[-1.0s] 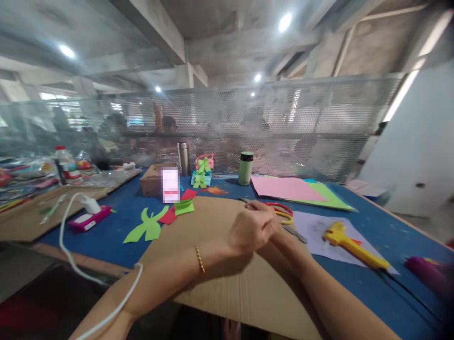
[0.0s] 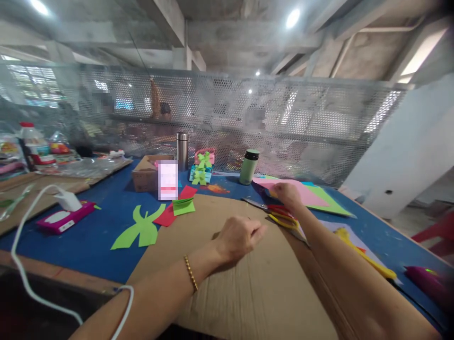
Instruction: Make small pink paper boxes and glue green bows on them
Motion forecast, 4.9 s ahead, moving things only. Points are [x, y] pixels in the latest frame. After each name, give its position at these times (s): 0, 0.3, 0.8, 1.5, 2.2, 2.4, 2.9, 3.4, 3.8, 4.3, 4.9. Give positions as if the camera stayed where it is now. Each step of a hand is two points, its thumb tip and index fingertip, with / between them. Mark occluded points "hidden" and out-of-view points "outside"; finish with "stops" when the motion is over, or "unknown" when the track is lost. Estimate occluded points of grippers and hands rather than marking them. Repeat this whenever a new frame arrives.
pink paper sheet: [291, 191] [288, 180] [266, 247] [249, 248] [247, 261] [248, 256] [247, 245] [241, 241] [242, 246] [245, 247] [247, 248]
left hand: [265, 230]/[254, 241] [246, 206]/[247, 211] [220, 249]/[228, 254] [206, 266]/[222, 237] [227, 288]/[238, 296] [231, 265]/[231, 278] [234, 241]/[227, 240] [225, 235]/[222, 236] stops
right hand: [276, 187]/[274, 192] [300, 179]/[292, 185] [295, 295]/[275, 289] [317, 267]/[304, 256] outside/[297, 307] [310, 331]/[305, 286] [292, 305]/[284, 272] [284, 304]/[280, 264] [284, 307]/[278, 273] [290, 317]/[278, 287] [299, 319]/[286, 290]

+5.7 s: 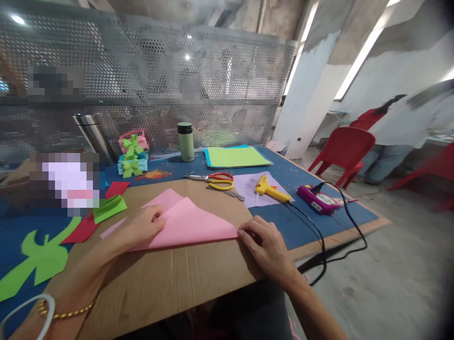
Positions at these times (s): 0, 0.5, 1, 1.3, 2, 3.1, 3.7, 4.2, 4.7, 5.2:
left hand: [161, 217]/[155, 224] [161, 218]/[156, 225] [164, 217]/[158, 224] [163, 218]/[159, 224] [162, 216]/[160, 224] [164, 219]/[179, 207] [171, 220]/[181, 212] [171, 216]/[185, 207] [177, 212]/[184, 214] [178, 219]/[181, 202]
right hand: [240, 231]/[239, 237] [241, 234]/[243, 241] [242, 239]/[233, 228] [241, 240]/[231, 224] [242, 241]/[230, 233] [242, 242]/[232, 234] [242, 242]/[232, 234] [235, 226]/[224, 222] [190, 214]/[178, 202] [188, 211]/[172, 197]

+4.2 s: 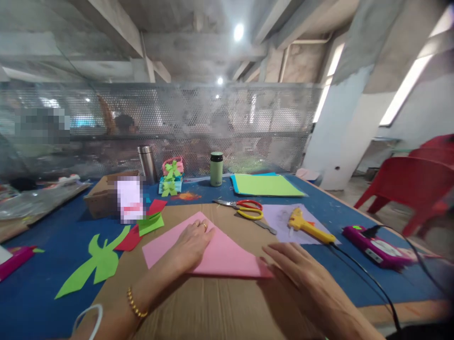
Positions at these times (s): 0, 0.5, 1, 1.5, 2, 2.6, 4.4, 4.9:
pink paper sheet: [211, 250] [209, 248] [210, 249] [204, 245] [209, 248] [200, 247] [199, 242] [197, 241]
left hand: [200, 240]/[213, 233] [206, 237]/[211, 240] [210, 244]/[212, 227] [186, 316]/[174, 265] [199, 261]/[201, 244] [163, 266]/[159, 277] [158, 256]/[152, 251] [166, 250]/[163, 248]
right hand: [268, 263]/[255, 256] [219, 241]/[208, 226] [217, 237]/[203, 220] [214, 239]/[205, 221] [216, 241]/[206, 223] [213, 241]/[201, 220] [215, 237]/[203, 219] [216, 239]/[206, 217]

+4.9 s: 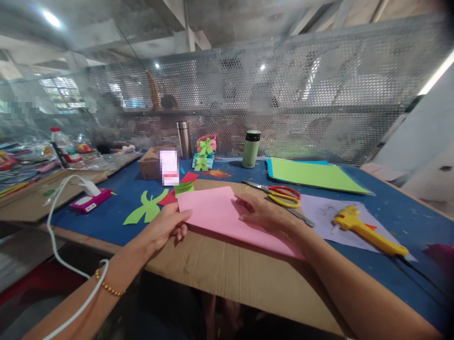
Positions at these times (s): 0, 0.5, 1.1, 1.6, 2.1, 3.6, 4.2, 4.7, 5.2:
pink paper sheet: [223, 214] [225, 210] [228, 136] [223, 247] [227, 238] [227, 223] stops
left hand: [196, 215]/[194, 213] [198, 212]/[194, 207] [184, 145]/[182, 145] [187, 238]/[194, 244] [180, 240]/[189, 242] [192, 223]/[186, 230] [193, 226]/[187, 231] [194, 225]/[186, 231] [193, 224]/[189, 225]
right hand: [243, 217]/[234, 196] [238, 208]/[234, 197] [266, 139]/[275, 151] [260, 246]/[248, 247] [258, 274]/[253, 260] [252, 238]/[265, 251] stops

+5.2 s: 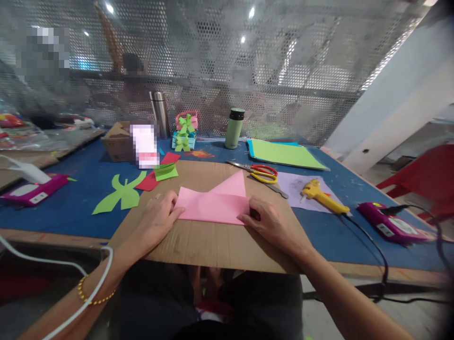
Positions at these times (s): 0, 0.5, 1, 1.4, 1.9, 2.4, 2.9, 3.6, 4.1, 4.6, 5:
pink paper sheet: [217, 202] [217, 202] [217, 202] [217, 201] [218, 203] [219, 199] [216, 200] [215, 203] [215, 205] [210, 209] [209, 210]
small metal knife: [278, 191] [278, 191] [278, 191] [278, 191] [278, 191] [278, 191] [278, 191] [278, 191] [278, 191] [266, 192] [277, 185]
left hand: [181, 206]/[177, 207] [186, 211]/[191, 215] [184, 218]/[204, 216] [185, 220]/[206, 217] [180, 217]/[205, 215] [187, 221]/[204, 214] [202, 238]/[211, 220] [219, 253]/[214, 225] [221, 260]/[215, 224] [214, 262]/[208, 227] [213, 259]/[207, 227]
right hand: [241, 213]/[252, 219] [243, 214]/[245, 205] [249, 214]/[239, 195] [219, 240]/[211, 227] [251, 236]/[246, 240] [223, 233]/[217, 231] [226, 233]/[218, 231] [223, 243]/[222, 239] [279, 221]/[276, 226] [283, 198]/[283, 199] [285, 201]/[293, 210]

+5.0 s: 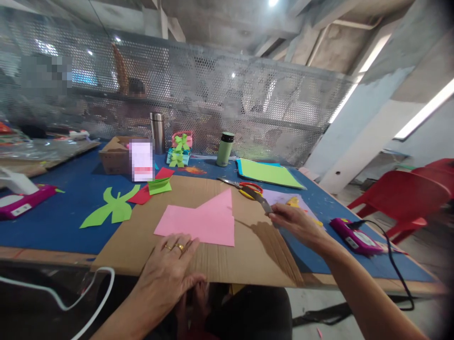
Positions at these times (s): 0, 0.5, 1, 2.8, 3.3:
pink paper sheet: [201, 223] [201, 223] [201, 222] [209, 231] [210, 229]
small metal knife: [261, 200] [246, 226] [247, 232] [242, 261] [233, 258]
left hand: [203, 272]/[198, 240] [204, 272]/[199, 241] [203, 272]/[199, 240] [205, 234]/[222, 229] [199, 234]/[223, 229]
right hand: [268, 215]/[275, 223] [252, 228]/[242, 226] [254, 233]/[243, 231] [252, 262]/[237, 257] [238, 257]/[236, 260]

